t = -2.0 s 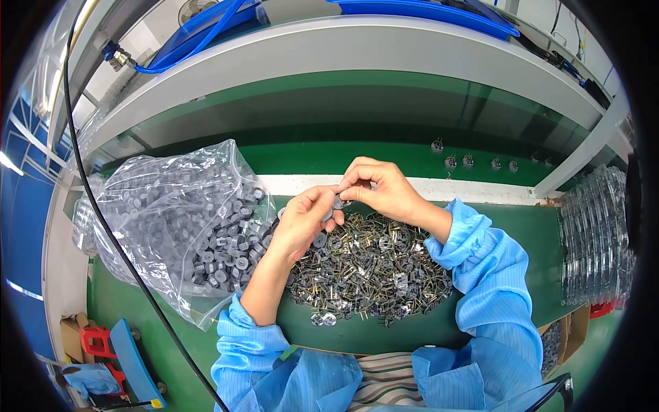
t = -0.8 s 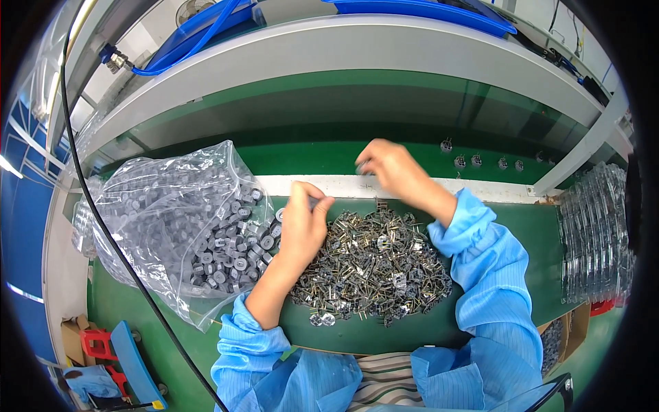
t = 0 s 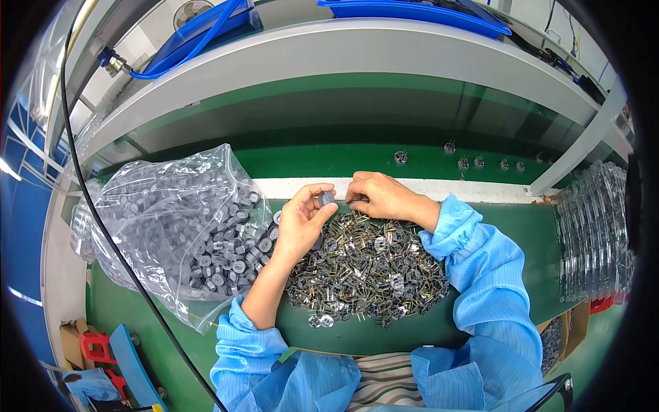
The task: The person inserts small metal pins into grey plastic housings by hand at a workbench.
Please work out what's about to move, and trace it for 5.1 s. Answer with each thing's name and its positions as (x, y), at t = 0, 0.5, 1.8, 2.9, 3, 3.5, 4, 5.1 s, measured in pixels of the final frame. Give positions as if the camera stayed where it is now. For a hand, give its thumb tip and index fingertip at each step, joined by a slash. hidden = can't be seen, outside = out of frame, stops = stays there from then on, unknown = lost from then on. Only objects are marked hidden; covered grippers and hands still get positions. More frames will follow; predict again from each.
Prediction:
round grey plastic housing: (326, 198) (333, 204) (334, 211) (424, 162) (430, 159) (432, 161) (438, 159) (363, 234)
metal pin insert: hidden (350, 202) (335, 210) (425, 160) (430, 157) (435, 157) (438, 157) (365, 231)
left hand: (335, 206)/(331, 185) (343, 214)/(333, 189) (347, 217)/(333, 204) (337, 209)/(321, 181) (336, 209)/(323, 182) (340, 215)/(332, 191) (321, 203)/(316, 187) (352, 230)/(365, 217)
right hand: (356, 205)/(353, 201) (355, 207)/(353, 201) (339, 204)/(345, 199) (417, 148)/(413, 142) (435, 152)/(432, 147) (437, 162)/(436, 160) (442, 159)/(443, 150) (368, 234)/(362, 219)

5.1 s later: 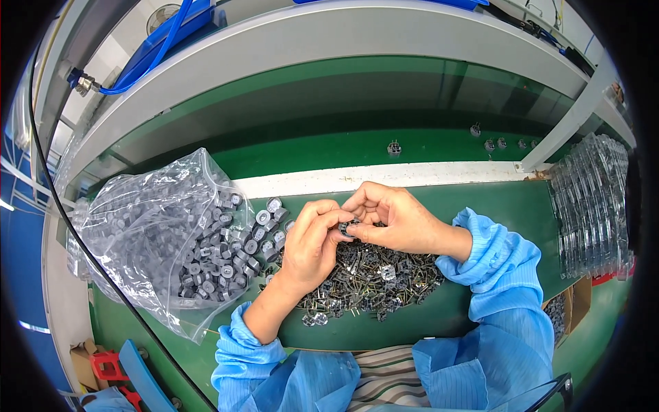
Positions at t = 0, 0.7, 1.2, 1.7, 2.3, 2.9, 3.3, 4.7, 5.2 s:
round grey plastic housing: (347, 229) (345, 226) (345, 225) (341, 219) (346, 222) (348, 222) (345, 220) (470, 217) (479, 229)
metal pin insert: (349, 226) (349, 224) (347, 223) (344, 218) (347, 220) (349, 221) (347, 218) (470, 215) (480, 227)
left hand: (336, 225)/(347, 211) (336, 227)/(347, 213) (333, 228)/(347, 211) (338, 223)/(337, 206) (341, 227)/(340, 210) (343, 226)/(343, 210) (339, 224)/(343, 207) (354, 270)/(357, 258) (351, 278)/(351, 273)
right hand: (352, 229)/(345, 212) (349, 227)/(345, 212) (349, 226)/(344, 215) (354, 217)/(360, 209) (358, 221)/(366, 214) (359, 219)/(362, 214) (352, 221)/(355, 210) (471, 217)/(472, 211) (490, 230)/(490, 221)

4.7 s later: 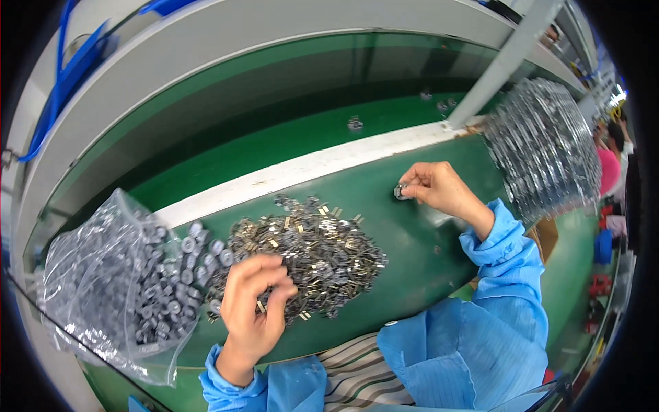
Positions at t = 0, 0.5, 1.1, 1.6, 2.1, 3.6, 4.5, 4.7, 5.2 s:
round grey plastic housing: (402, 192) (415, 201) (414, 202) (393, 251) (375, 293) (375, 293) (429, 268) (425, 268) (423, 270)
metal pin insert: (402, 190) (416, 198) (414, 200) (395, 248) (377, 291) hidden hidden (445, 237) (437, 262)
left hand: (286, 280)/(282, 270) (286, 288)/(283, 284) (270, 282)/(270, 280) (372, 308)/(369, 263) (376, 300)/(374, 280) (367, 291)/(383, 280) (421, 284)/(431, 252) (420, 281)/(428, 256) (414, 282)/(420, 263)
right hand: (404, 191)/(403, 185) (428, 199)/(425, 190) (422, 216)/(417, 203) (404, 257)/(410, 252) (388, 289)/(396, 283) (371, 294)/(383, 297) (443, 252)/(441, 247) (447, 243)/(448, 233) (438, 260)/(444, 255)

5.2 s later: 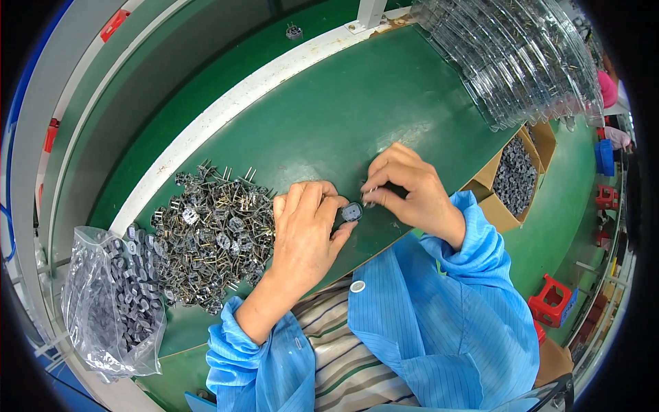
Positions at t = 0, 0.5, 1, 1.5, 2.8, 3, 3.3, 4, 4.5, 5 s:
round grey plastic housing: (351, 212) (350, 215) (349, 215) (351, 213) (351, 213) (352, 212) (352, 213) (354, 211) (339, 192) (257, 78)
metal pin insert: (369, 199) (351, 212) (351, 214) (351, 212) (353, 211) (354, 210) (354, 211) (356, 209) (338, 191) (256, 75)
left hand: (347, 227)/(343, 205) (347, 227)/(344, 204) (348, 227)/(345, 205) (347, 227)/(346, 204) (349, 226)/(348, 203) (349, 226)/(348, 203) (349, 228)/(349, 202) (337, 231)/(352, 215) (289, 238)/(301, 225) (188, 268)/(181, 263)
right hand: (370, 196)/(374, 189) (359, 209)/(362, 203) (360, 211)/(363, 204) (383, 212)/(368, 206) (387, 214)/(369, 212) (387, 214)/(368, 212) (385, 214)/(367, 203) (366, 222)/(360, 201) (347, 202)/(346, 180) (260, 86)/(266, 71)

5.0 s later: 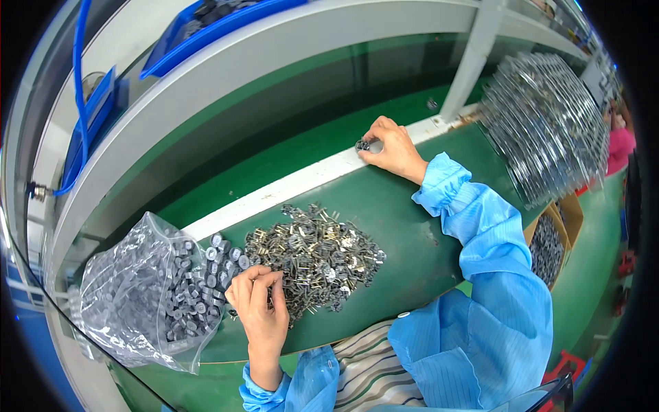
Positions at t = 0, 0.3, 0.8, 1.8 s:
round grey plastic housing: (362, 146) (345, 129) (349, 127) hidden
metal pin insert: (362, 144) (345, 127) (349, 125) hidden
round grey plastic housing: hidden hidden (221, 276) (275, 198)
left hand: (279, 283)/(279, 276) (259, 285)/(256, 278) (228, 280)/(222, 272) (279, 205)/(272, 185)
right hand: (365, 154)/(370, 143) (347, 134)/(352, 126) (358, 133)/(359, 117) (289, 211)/(271, 197)

